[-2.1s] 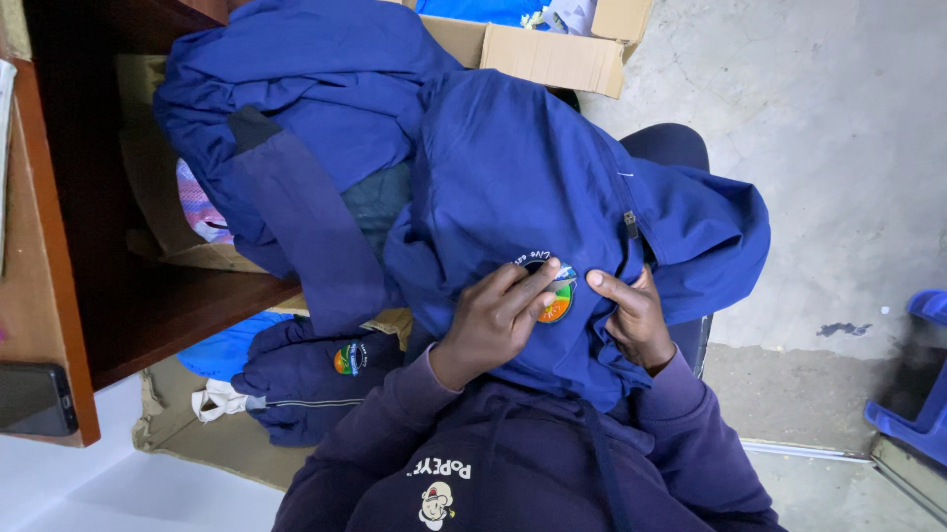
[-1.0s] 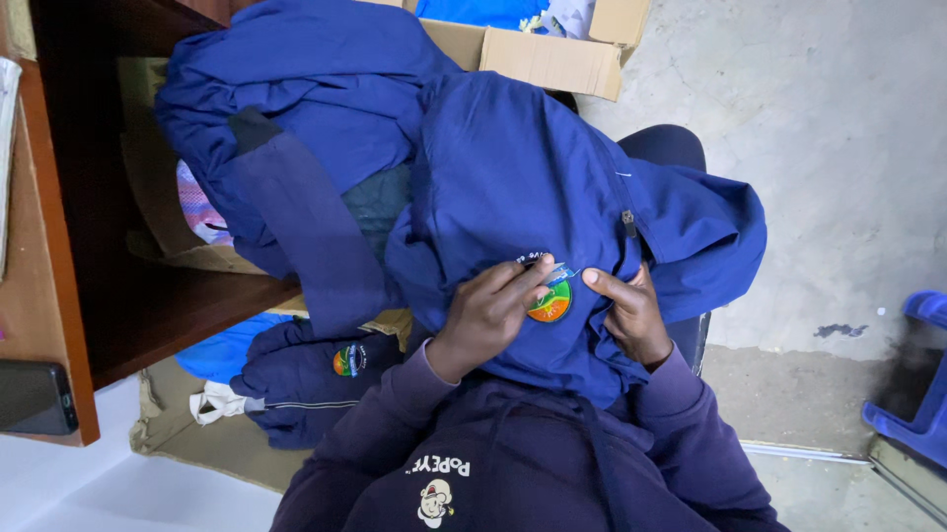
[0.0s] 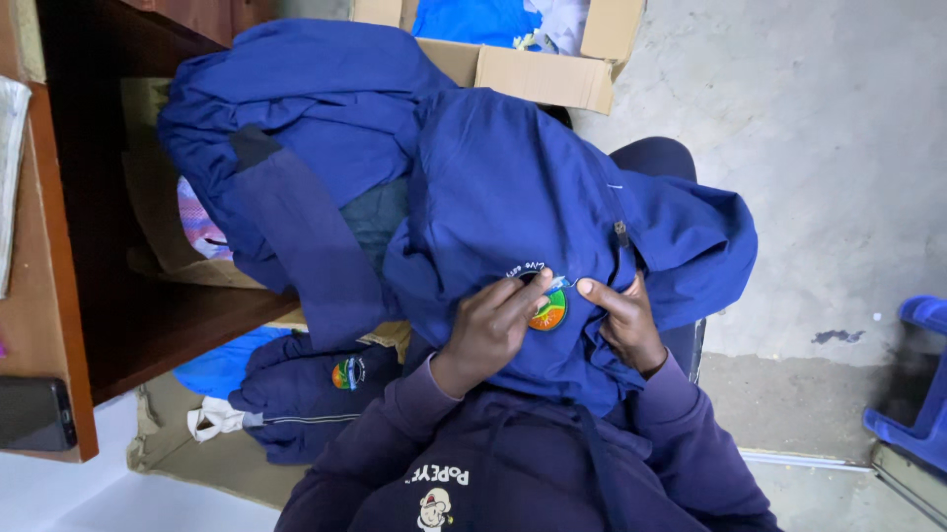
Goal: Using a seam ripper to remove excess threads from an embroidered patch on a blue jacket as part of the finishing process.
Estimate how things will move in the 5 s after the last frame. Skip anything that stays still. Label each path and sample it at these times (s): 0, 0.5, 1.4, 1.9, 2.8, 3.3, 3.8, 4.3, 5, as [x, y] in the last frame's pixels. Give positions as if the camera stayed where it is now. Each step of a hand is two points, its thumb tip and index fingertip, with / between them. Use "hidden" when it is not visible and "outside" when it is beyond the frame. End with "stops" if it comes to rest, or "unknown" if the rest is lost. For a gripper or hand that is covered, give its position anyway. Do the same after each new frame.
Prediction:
small pink-handled thread snips: [543, 290] [549, 292] [536, 283] [549, 288] [553, 288] [537, 297] [525, 289] stops
left hand: [547, 307]/[557, 285] [552, 316]/[557, 285] [538, 302]/[540, 271] [556, 309]/[562, 282] [547, 308]/[563, 282] [538, 321]/[544, 290] [525, 306]/[545, 293] [525, 301]/[539, 283] [528, 306]/[540, 296]
right hand: [581, 287]/[590, 247] [587, 281]/[601, 240] [586, 283]/[590, 243] [587, 283]/[588, 247] [589, 286]/[593, 249] [593, 291]/[588, 256] [601, 289]/[594, 254] stops

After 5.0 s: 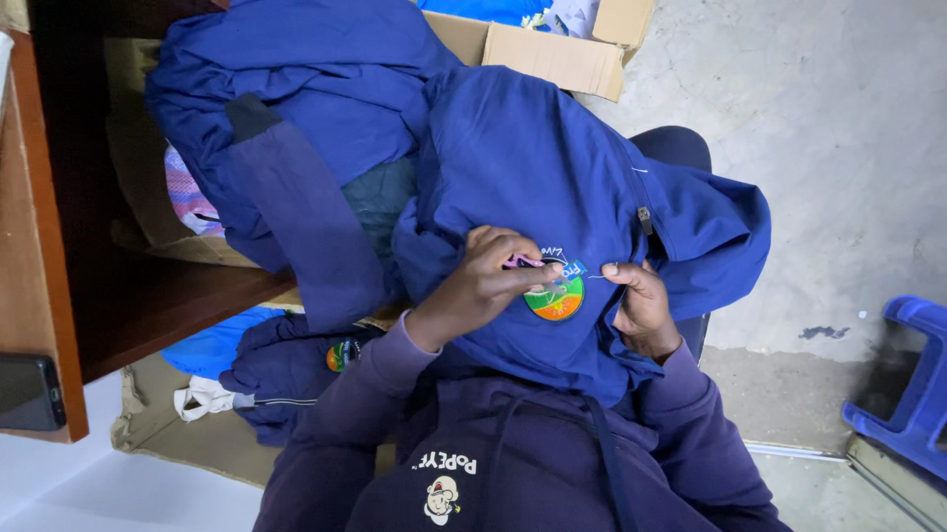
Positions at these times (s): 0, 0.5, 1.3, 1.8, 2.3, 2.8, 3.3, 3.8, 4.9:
small pink-handled thread snips: [536, 272] [530, 272] [543, 268] [571, 324] [508, 239] [532, 261] [531, 286] [548, 281] [538, 270]
left hand: [542, 294]/[556, 284] [540, 290]/[550, 289] [541, 275]/[554, 260] [594, 386]/[593, 415] [503, 229]/[519, 191] [542, 272]/[549, 239] [541, 292]/[541, 287] [547, 303]/[563, 276] [538, 293]/[543, 258]
right hand: [608, 280]/[604, 246] [608, 280]/[601, 244] [602, 280]/[607, 247] [640, 254]/[598, 240] [635, 258]/[602, 250] [596, 269]/[608, 238] [599, 274]/[610, 235] [593, 272]/[596, 237] [603, 278]/[605, 239]

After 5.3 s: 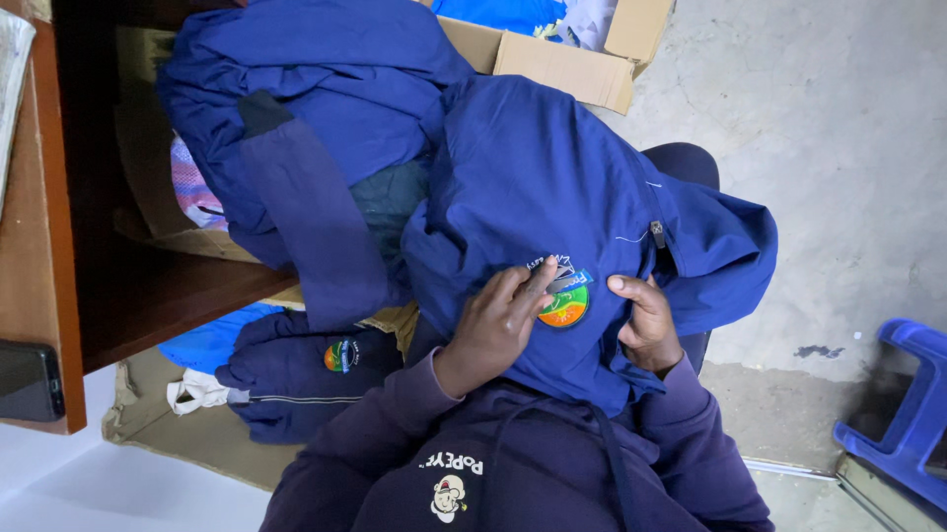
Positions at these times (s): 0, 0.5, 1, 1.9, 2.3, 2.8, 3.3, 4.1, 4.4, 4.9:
right hand: [611, 295]/[611, 261] [612, 295]/[612, 256] [612, 299]/[606, 260] [615, 313]/[599, 264] [620, 315]/[602, 264] [617, 317]/[597, 266] stops

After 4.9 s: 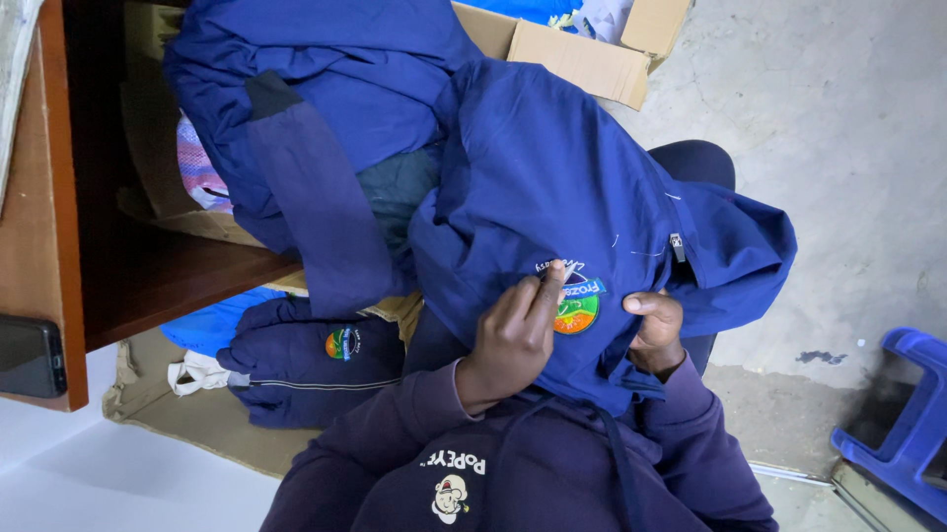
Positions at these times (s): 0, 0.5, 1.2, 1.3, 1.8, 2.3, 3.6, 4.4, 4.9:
small pink-handled thread snips: [561, 278] [537, 274] [529, 243] [534, 239] [536, 239] [537, 240] [499, 296] [539, 319] [530, 303]
left hand: [565, 297]/[562, 274] [531, 294]/[537, 267] [543, 265]/[543, 244] [542, 267]/[546, 242] [541, 264]/[542, 245] [542, 263]/[546, 243] [510, 316]/[502, 286] [552, 336]/[546, 316] [537, 321]/[527, 300]
right hand: [626, 319]/[611, 260] [634, 313]/[599, 263] [613, 313]/[607, 286] [617, 313]/[613, 284] [615, 314]/[608, 282] [613, 309]/[608, 279] [619, 301]/[592, 277] [624, 283]/[616, 261] [623, 288]/[623, 262]

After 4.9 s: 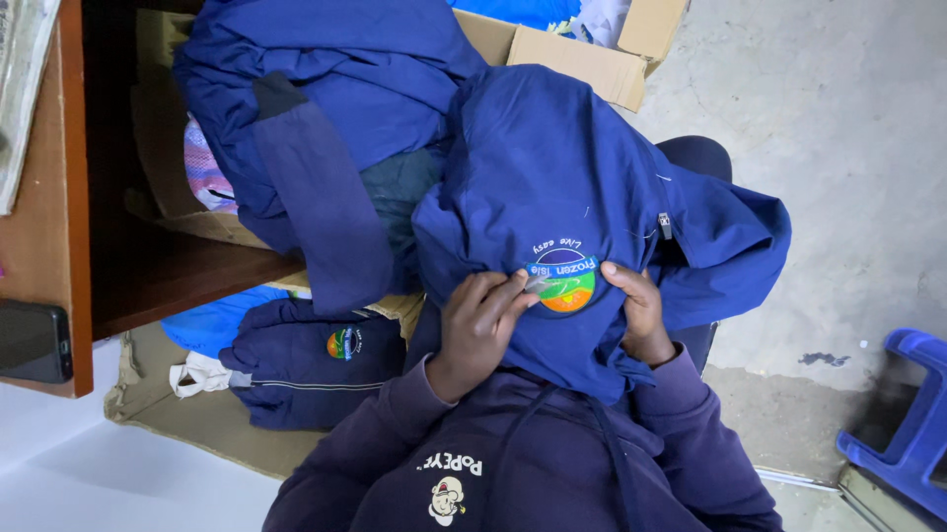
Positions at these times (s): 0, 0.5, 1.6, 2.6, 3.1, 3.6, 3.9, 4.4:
small pink-handled thread snips: [530, 287] [532, 285] [533, 286] [536, 247] [529, 242] [528, 246] [527, 246] [536, 246]
left hand: [537, 305]/[527, 284] [540, 302]/[533, 286] [537, 301]/[532, 284] [533, 270]/[547, 256] [533, 274]/[538, 255] [530, 277]/[537, 260] [531, 273]/[532, 256] [543, 267]/[548, 253]
right hand: [622, 282]/[622, 257] [607, 295]/[606, 265] [612, 299]/[606, 266] [603, 318]/[588, 280] [608, 301]/[588, 260] [613, 312]/[594, 271] [609, 306]/[593, 271] [602, 310]/[595, 277]

